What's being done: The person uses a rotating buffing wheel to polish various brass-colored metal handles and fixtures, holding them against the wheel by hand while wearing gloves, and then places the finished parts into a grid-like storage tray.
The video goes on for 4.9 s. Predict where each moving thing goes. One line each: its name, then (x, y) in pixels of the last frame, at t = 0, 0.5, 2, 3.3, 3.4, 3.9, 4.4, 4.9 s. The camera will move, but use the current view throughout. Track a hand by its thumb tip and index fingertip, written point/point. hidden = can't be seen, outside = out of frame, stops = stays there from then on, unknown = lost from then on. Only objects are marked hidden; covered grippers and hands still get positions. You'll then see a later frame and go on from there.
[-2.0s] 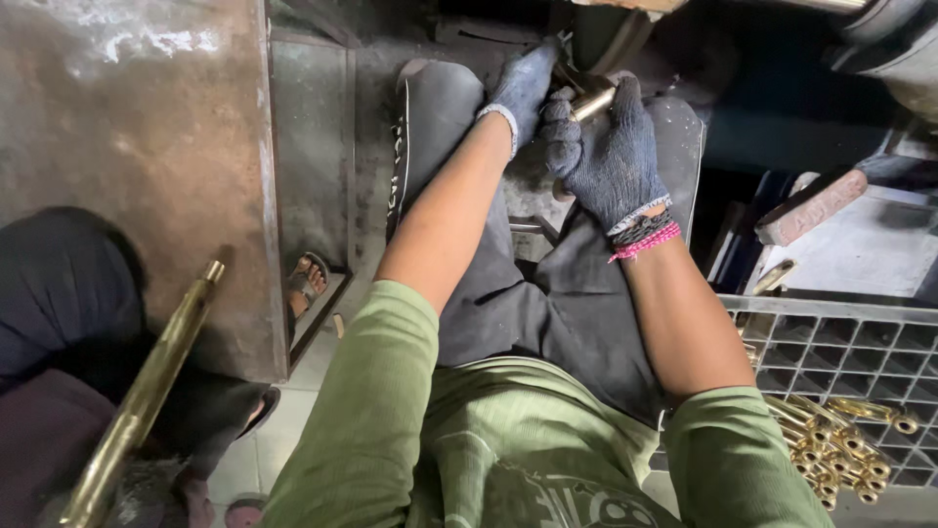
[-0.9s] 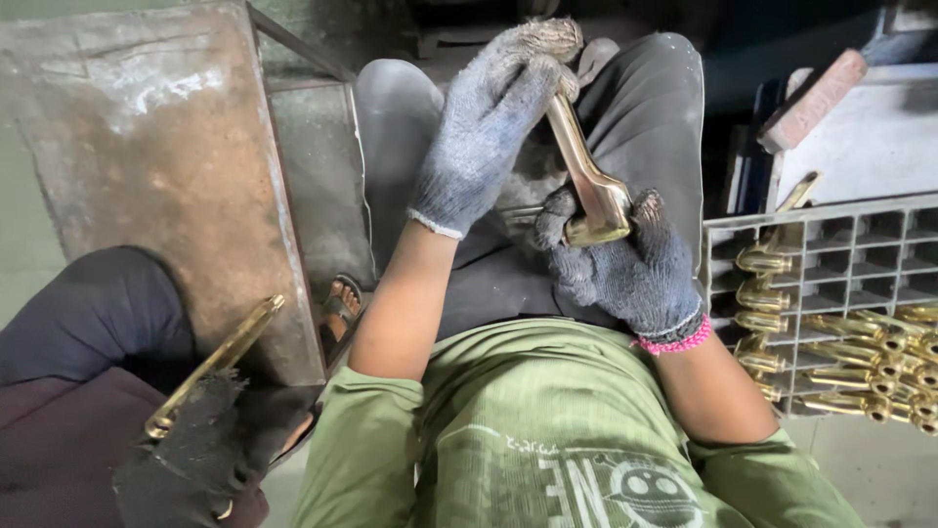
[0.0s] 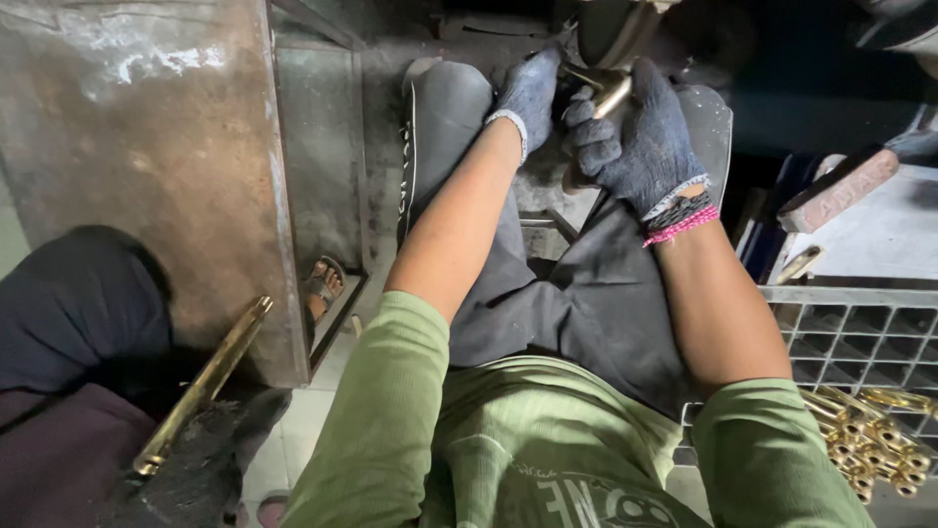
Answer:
short angled brass handle: (602, 91) (603, 135) (684, 290) (824, 363) (818, 351) (771, 325) (781, 331) (781, 331)
short angled brass handle: (897, 400) (897, 400) (897, 400) (897, 400) (897, 400) (897, 400) (894, 392) outside
left hand: (556, 50)/(570, 59) (545, 61)/(560, 60) (492, 140)/(640, 91) (546, 116)/(555, 123) (536, 118)/(541, 121) (540, 111)/(551, 121) (540, 112)/(552, 118) (552, 118)/(564, 124)
right hand: (639, 57)/(589, 86) (666, 134)/(584, 142) (683, 411)/(656, 336) (839, 401)/(826, 407) (826, 376)/(839, 369) (783, 344)/(824, 336) outside outside

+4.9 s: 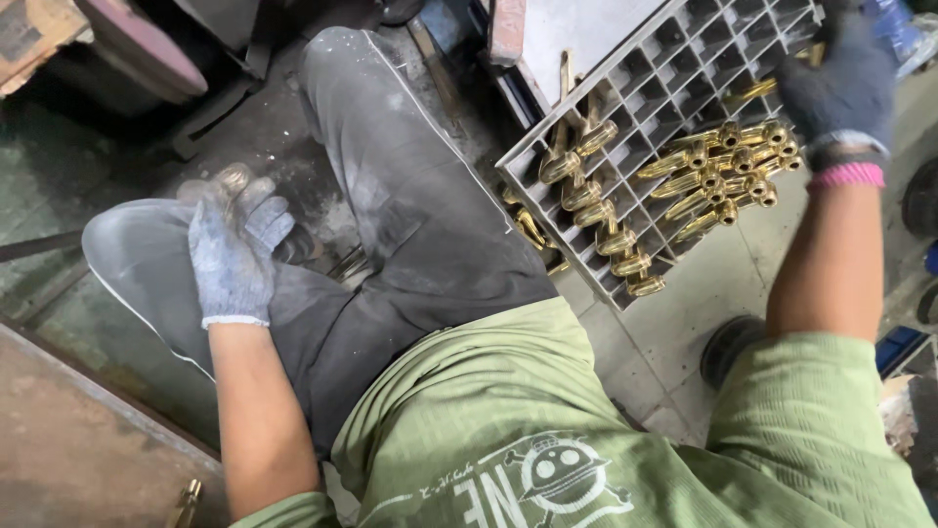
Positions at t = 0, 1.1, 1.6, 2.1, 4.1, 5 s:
short angled brass handle: (771, 79) (288, 287) (271, 264) (242, 267) hidden (121, 278)
pink polishing compound bar: (507, 29) (507, 29) (507, 29) (487, 8) (461, 47) (461, 47)
left hand: (207, 188)/(236, 177) (222, 255)/(217, 224) (233, 242)/(246, 223) (181, 277)/(192, 257) (189, 133)/(195, 121) (82, 277)/(78, 250)
right hand: (796, 71)/(822, 13) (383, 293)/(387, 247) (481, 150)/(468, 125) (473, 20)/(503, 13) (368, 90)/(383, 86) (170, 278)/(154, 239)

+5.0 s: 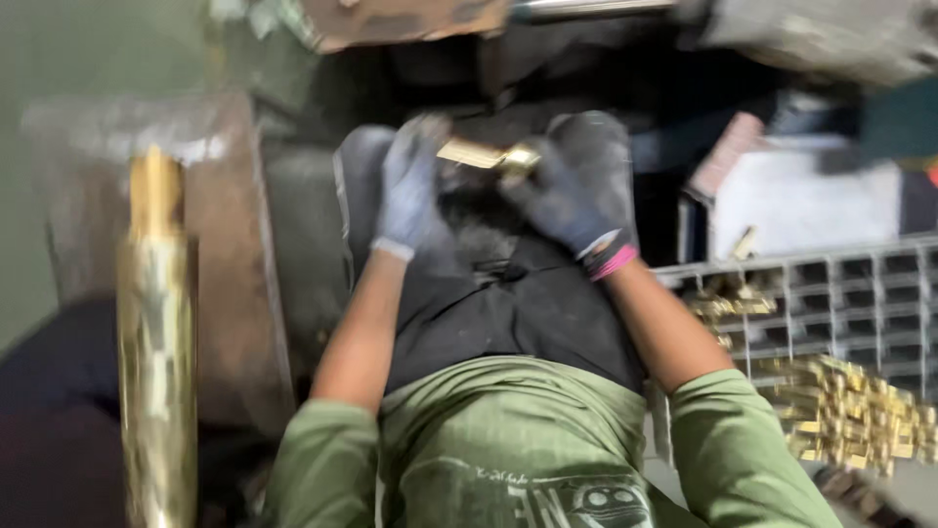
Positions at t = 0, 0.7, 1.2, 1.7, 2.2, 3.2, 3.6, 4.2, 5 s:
short angled brass handle: (487, 155) (458, 205) (359, 277) (446, 229) (492, 181) (461, 167) (234, 221) (240, 249) (253, 257)
long brass tube fixture: (158, 352) (158, 352) (158, 352) (456, 363) (777, 268) (718, 229) (683, 222) (661, 215) (670, 225)
left hand: (429, 140)/(436, 122) (402, 242)/(399, 224) (318, 449)/(301, 425) (391, 259)/(385, 239) (458, 165)/(463, 153) (417, 158)/(421, 152) (232, 253)/(243, 253) (244, 281)/(247, 288) (267, 292)/(264, 288)
right hand: (498, 177)/(508, 146) (488, 215)/(494, 179) (327, 433)/(295, 384) (435, 474)/(424, 418) (660, 383)/(665, 351) (620, 382)/(628, 349) (592, 370)/(604, 330) (595, 352)/(598, 315) (595, 370)/(600, 320)

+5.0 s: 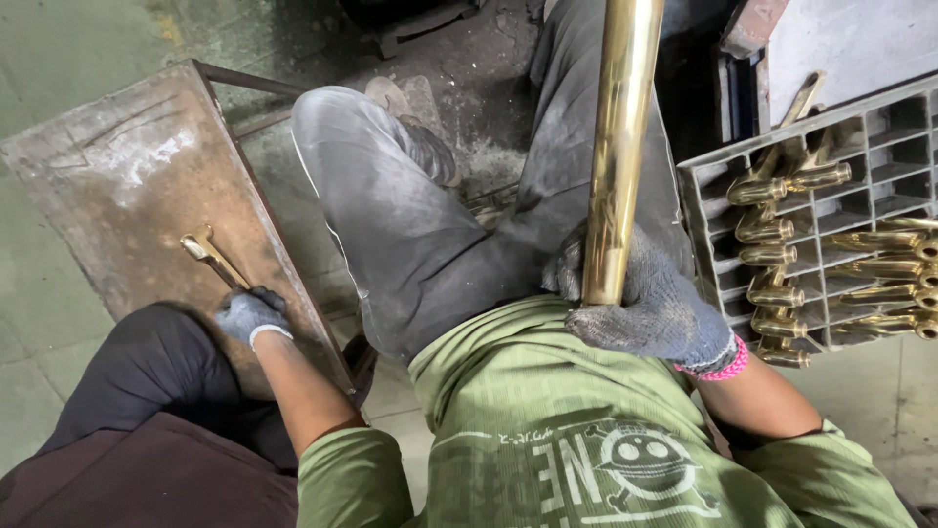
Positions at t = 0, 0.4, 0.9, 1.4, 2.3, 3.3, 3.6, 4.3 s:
short angled brass handle: (214, 260) (196, 289) stops
long brass tube fixture: (620, 139) (545, 162) (487, 149) (505, 38) (506, 51) (506, 36) (500, 23) (514, 8)
left hand: (243, 291)/(238, 288) (254, 154)/(235, 125) (319, 56)/(346, 47) (424, 22)/(447, 14) (443, 15)/(452, 18) (461, 14)/(468, 6) (452, 17)/(457, 12) (488, 27)/(472, 22)
right hand: (573, 326)/(572, 263) (535, 348)/(533, 283) (557, 252)/(572, 192) (538, 24)/(491, 9) (472, 116)/(486, 115) (477, 93)/(479, 28) (451, 94)/(460, 30) (422, 32)/(421, 32)

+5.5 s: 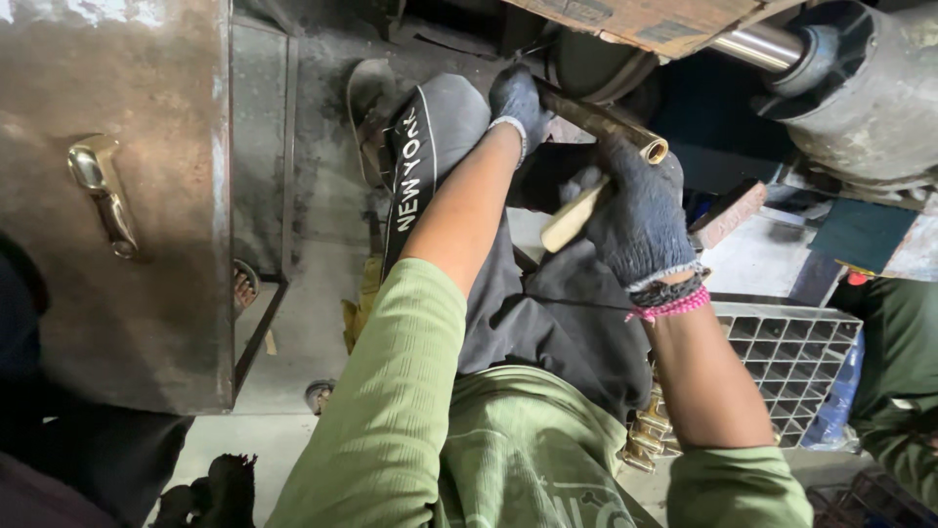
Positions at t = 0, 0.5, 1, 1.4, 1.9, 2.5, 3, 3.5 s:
long brass tube fixture: (598, 120) (595, 114) (588, 116) (591, 115) (578, 227) (684, 283) (669, 289) (668, 293)
left hand: (553, 100)/(537, 80) (544, 80)/(538, 79) (526, 76)/(532, 74) (534, 95)/(531, 99) (546, 90)/(563, 78) (727, 141)/(726, 130) (704, 149)/(706, 138) (690, 151)/(694, 139)
right hand: (602, 145)/(602, 139) (606, 151)/(600, 147) (599, 168)/(621, 148) (604, 145)/(601, 154) (569, 358)/(578, 310) (551, 398)/(603, 358) (556, 409)/(591, 367) (577, 426)/(621, 382)

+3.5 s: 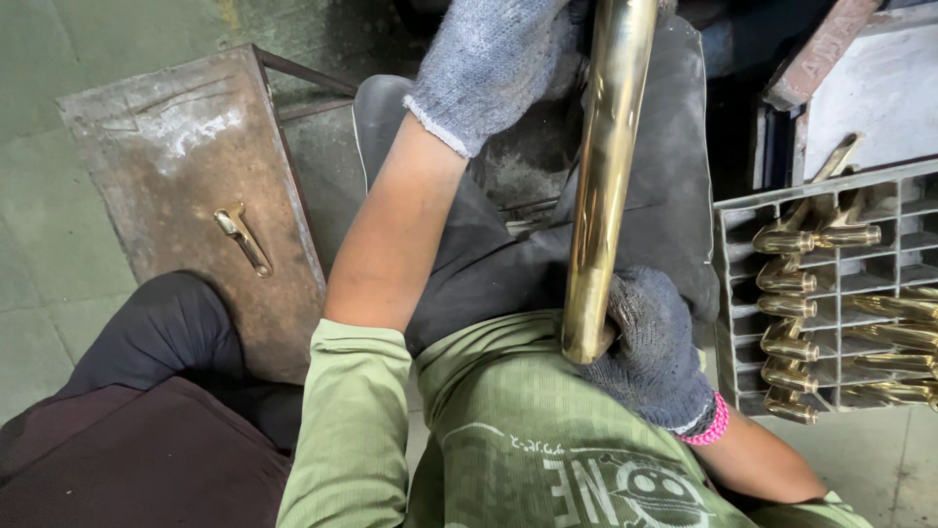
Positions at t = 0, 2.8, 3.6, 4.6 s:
long brass tube fixture: (610, 164) (619, 166) (629, 163) (613, 168)
right hand: (570, 342)/(589, 281) (548, 347)/(572, 284) (550, 348)/(576, 282) (543, 340)/(580, 270)

